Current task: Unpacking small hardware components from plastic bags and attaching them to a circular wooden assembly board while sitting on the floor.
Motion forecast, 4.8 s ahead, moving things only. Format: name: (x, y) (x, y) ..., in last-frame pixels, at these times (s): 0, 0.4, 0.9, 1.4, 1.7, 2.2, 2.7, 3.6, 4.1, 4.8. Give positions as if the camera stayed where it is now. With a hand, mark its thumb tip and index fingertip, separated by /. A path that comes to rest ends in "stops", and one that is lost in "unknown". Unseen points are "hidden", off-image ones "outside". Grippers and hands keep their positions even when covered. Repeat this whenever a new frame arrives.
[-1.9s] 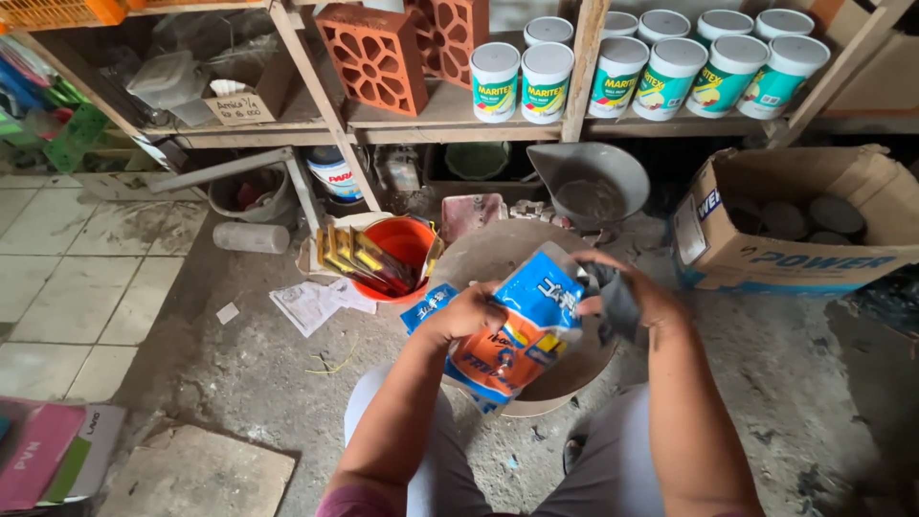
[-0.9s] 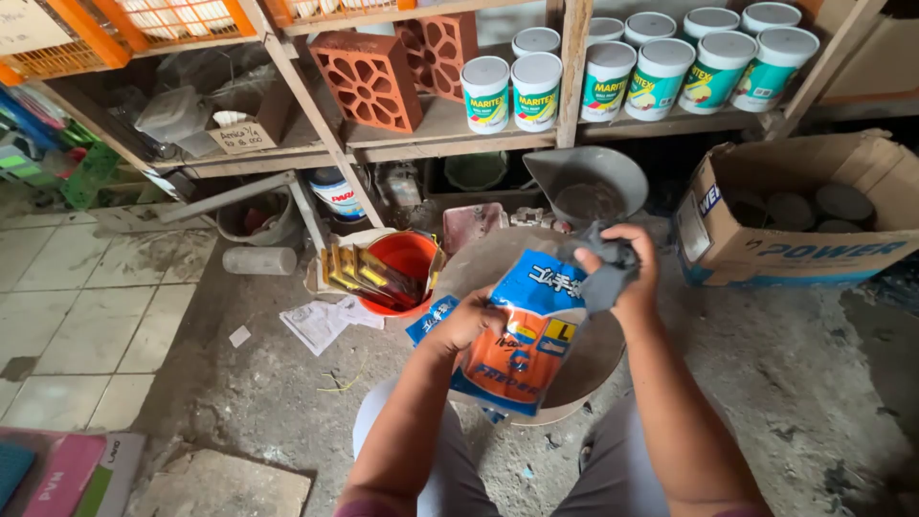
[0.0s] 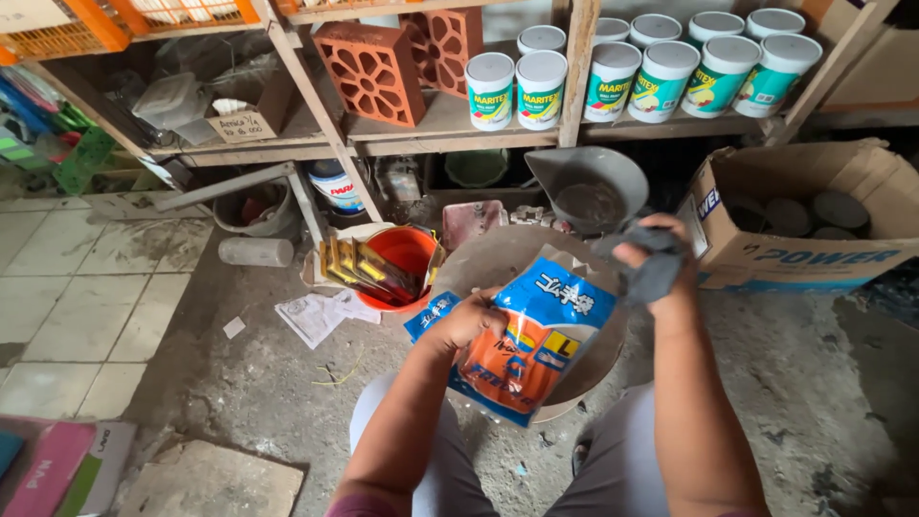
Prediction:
blue and orange glove packet: (536, 333) (525, 333) (520, 307) (509, 306) (502, 284) (491, 268) (474, 256) (482, 245) (501, 249) (464, 239)
dark gray rag: (649, 263) (602, 282) (679, 251) (566, 300) (592, 285) (486, 328) (558, 293) (516, 342) (517, 316) (527, 339)
left hand: (499, 343)/(513, 311) (506, 341)/(515, 323) (497, 324)/(502, 295) (491, 316)/(492, 290) (475, 286)/(486, 272) (462, 266)/(483, 264) (446, 256)/(467, 248) (469, 252)/(472, 239) (495, 255)/(491, 250) (431, 245)/(447, 235)
right hand: (609, 257)/(638, 230) (567, 286)/(579, 246) (657, 224)/(688, 212) (547, 283)/(550, 273) (570, 269)/(583, 256) (475, 362)/(461, 353) (539, 283)/(536, 270) (491, 334)/(494, 324) (496, 311)/(500, 302) (507, 320)/(507, 312)

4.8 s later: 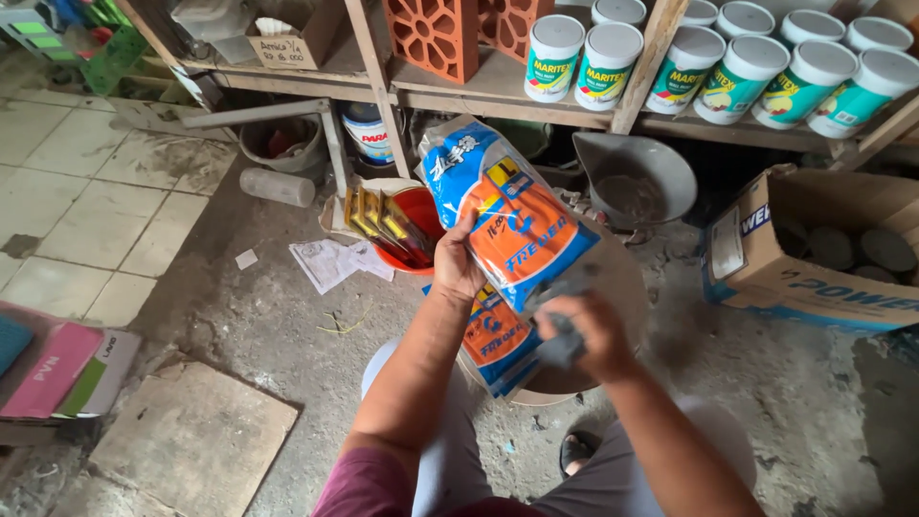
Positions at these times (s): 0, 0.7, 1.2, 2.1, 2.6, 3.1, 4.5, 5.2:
blue and orange glove packet: (505, 213) (532, 239) (556, 226) (623, 249) (630, 290) (601, 311) (547, 301) (550, 198)
dark gray rag: (560, 330) (641, 292) (624, 295) (582, 304) (615, 286) (610, 286) (725, 288) (647, 295)
left hand: (471, 213)/(488, 206) (495, 235)/(516, 227) (513, 234)/(492, 210) (564, 329)/(581, 258) (552, 316)/(580, 276) (534, 318)/(556, 294) (470, 281)/(468, 281) (476, 255)/(489, 225)
right hand: (541, 306)/(545, 299) (651, 256)/(627, 239) (593, 272)/(617, 253) (554, 296)/(567, 275) (588, 265)/(599, 252) (605, 259)/(616, 245) (696, 285)/(719, 257) (643, 260)/(654, 247)

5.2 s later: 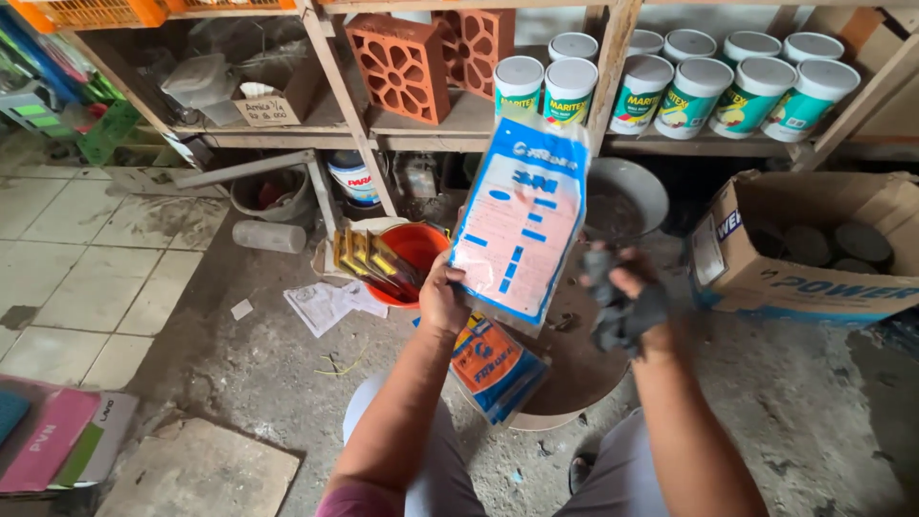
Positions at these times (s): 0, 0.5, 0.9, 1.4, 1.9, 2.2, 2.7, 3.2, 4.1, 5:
blue and orange glove packet: (521, 218) (549, 209) (550, 225) (567, 247) (548, 237) (551, 237) (567, 249) (550, 240) (497, 195) (524, 235)
dark gray rag: (622, 302) (595, 308) (600, 309) (640, 293) (675, 281) (610, 310) (648, 291) (706, 285) (564, 332) (628, 306)
left hand: (456, 279)/(467, 249) (460, 269)/(497, 249) (553, 314)/(548, 291) (537, 337)/(542, 317) (524, 325)/(527, 317) (531, 330)/(534, 315) (525, 343)/(535, 327) (518, 329)/(528, 314) (526, 282)/(521, 282) (511, 282)/(515, 263)
right hand: (614, 268)/(623, 255) (567, 278)/(592, 264) (571, 279)/(599, 266) (633, 247)/(655, 246) (664, 246)/(687, 231) (575, 271)/(598, 257) (649, 248)/(668, 250) (715, 240)/(717, 246) (539, 308)/(560, 297) (604, 278)/(621, 273)

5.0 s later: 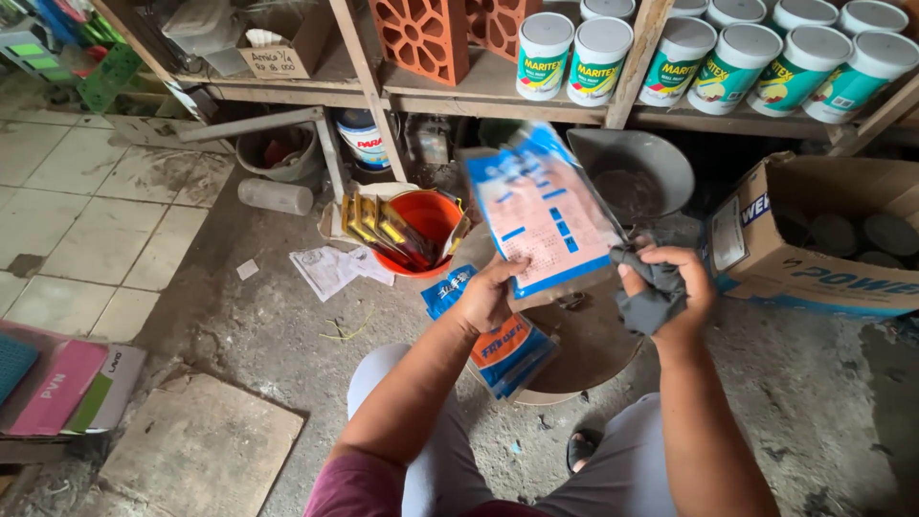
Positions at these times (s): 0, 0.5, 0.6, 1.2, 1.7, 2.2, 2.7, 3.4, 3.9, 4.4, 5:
blue and orange glove packet: (541, 213) (508, 203) (509, 214) (519, 208) (520, 208) (502, 201) (507, 201) (575, 269) (581, 292) (537, 222) (588, 258)
dark gray rag: (649, 294) (546, 317) (576, 302) (617, 290) (612, 297) (559, 310) (649, 281) (660, 288) (680, 283) (612, 283) (624, 299)
left hand: (524, 262)/(529, 241) (530, 259)/(526, 240) (526, 255)/(521, 234) (547, 278)/(555, 258) (503, 243)/(525, 233) (481, 232)/(512, 224) (483, 237)/(509, 226) (542, 290)/(549, 284) (547, 307)/(558, 293) (522, 262)/(525, 259) (540, 269)/(524, 242)
right hand: (626, 264)/(645, 260) (533, 301)/(531, 300) (561, 282)/(557, 283) (597, 257)/(626, 256) (588, 273)/(594, 272) (541, 288)/(536, 287) (628, 257)/(643, 247) (646, 258)/(665, 254) (669, 245)/(692, 249) (596, 256)/(614, 250) (594, 261)/(606, 247)

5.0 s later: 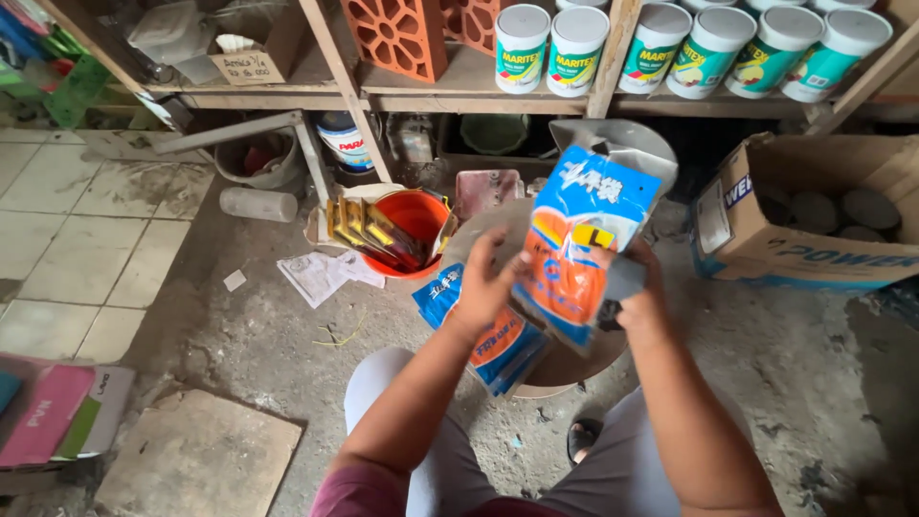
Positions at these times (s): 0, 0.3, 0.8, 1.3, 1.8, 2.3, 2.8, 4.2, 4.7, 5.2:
blue and orange glove packet: (582, 244) (559, 261) (551, 273) (440, 251) (479, 315) (494, 309) (494, 309) (521, 317) (509, 302) (482, 242)
dark gray rag: (620, 284) (624, 275) (558, 297) (617, 261) (628, 269) (645, 316) (642, 387) (555, 262) stops
left hand: (535, 259)/(516, 232) (530, 282)/(527, 258) (532, 275)/(537, 272) (424, 249)/(421, 245) (457, 310)/(433, 310) (484, 342)/(463, 345) (492, 370)/(478, 365) (467, 267)/(460, 266) (492, 274)/(492, 267) (478, 227)/(474, 223)
right hand: (588, 248)/(600, 233) (585, 242)/(602, 231) (533, 276)/(532, 267) (613, 243)/(613, 236) (613, 248)/(616, 234) (635, 279)/(653, 251) (636, 311)/(640, 312) (534, 254)/(541, 255) (553, 226)/(552, 227) (604, 206)/(600, 195)

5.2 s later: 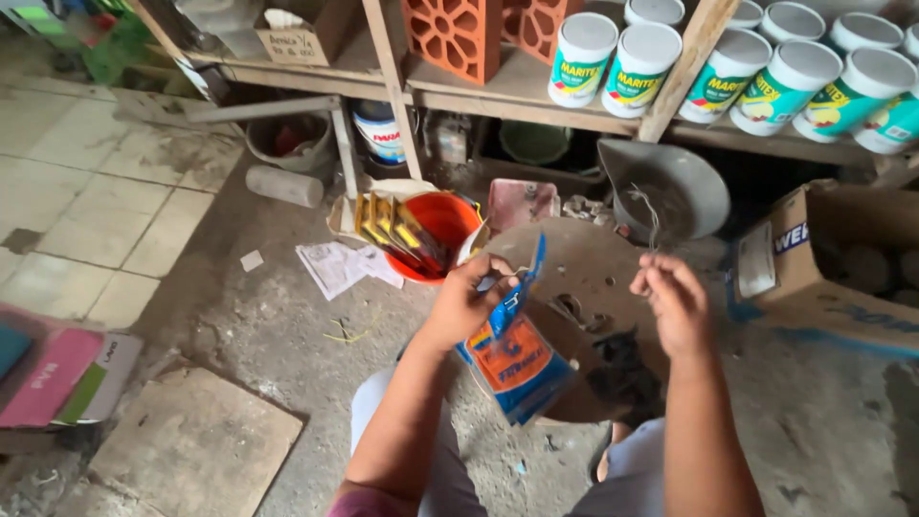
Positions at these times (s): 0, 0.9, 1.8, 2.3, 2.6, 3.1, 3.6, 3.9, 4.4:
blue and orange glove packet: (517, 299) (495, 267) (521, 279) (555, 287) (552, 290) (535, 322) (536, 303) (552, 307) (561, 311)
blue and orange glove packet: (510, 353) (510, 353) (510, 353) (510, 353) (510, 353) (510, 353) (510, 353) (490, 346) (509, 261)
thin bent wire: (650, 230) (614, 277) (636, 272) (624, 271) (593, 280) (542, 260) (589, 257) (603, 256) (554, 266)
left hand: (517, 284)/(512, 278) (500, 255)/(501, 254) (533, 268)/(521, 254) (519, 251)/(528, 257) (529, 258)/(534, 252) (547, 274)/(546, 278) (455, 288)/(435, 275) (444, 293)/(432, 281) (476, 243)/(478, 243)
right hand: (651, 270)/(647, 256) (713, 255)/(715, 251) (676, 258)/(672, 255) (665, 256)/(649, 255) (620, 267)/(621, 264) (538, 318)/(543, 302) (572, 288)/(583, 274) (581, 290)/(590, 278) (554, 302)/(558, 290)

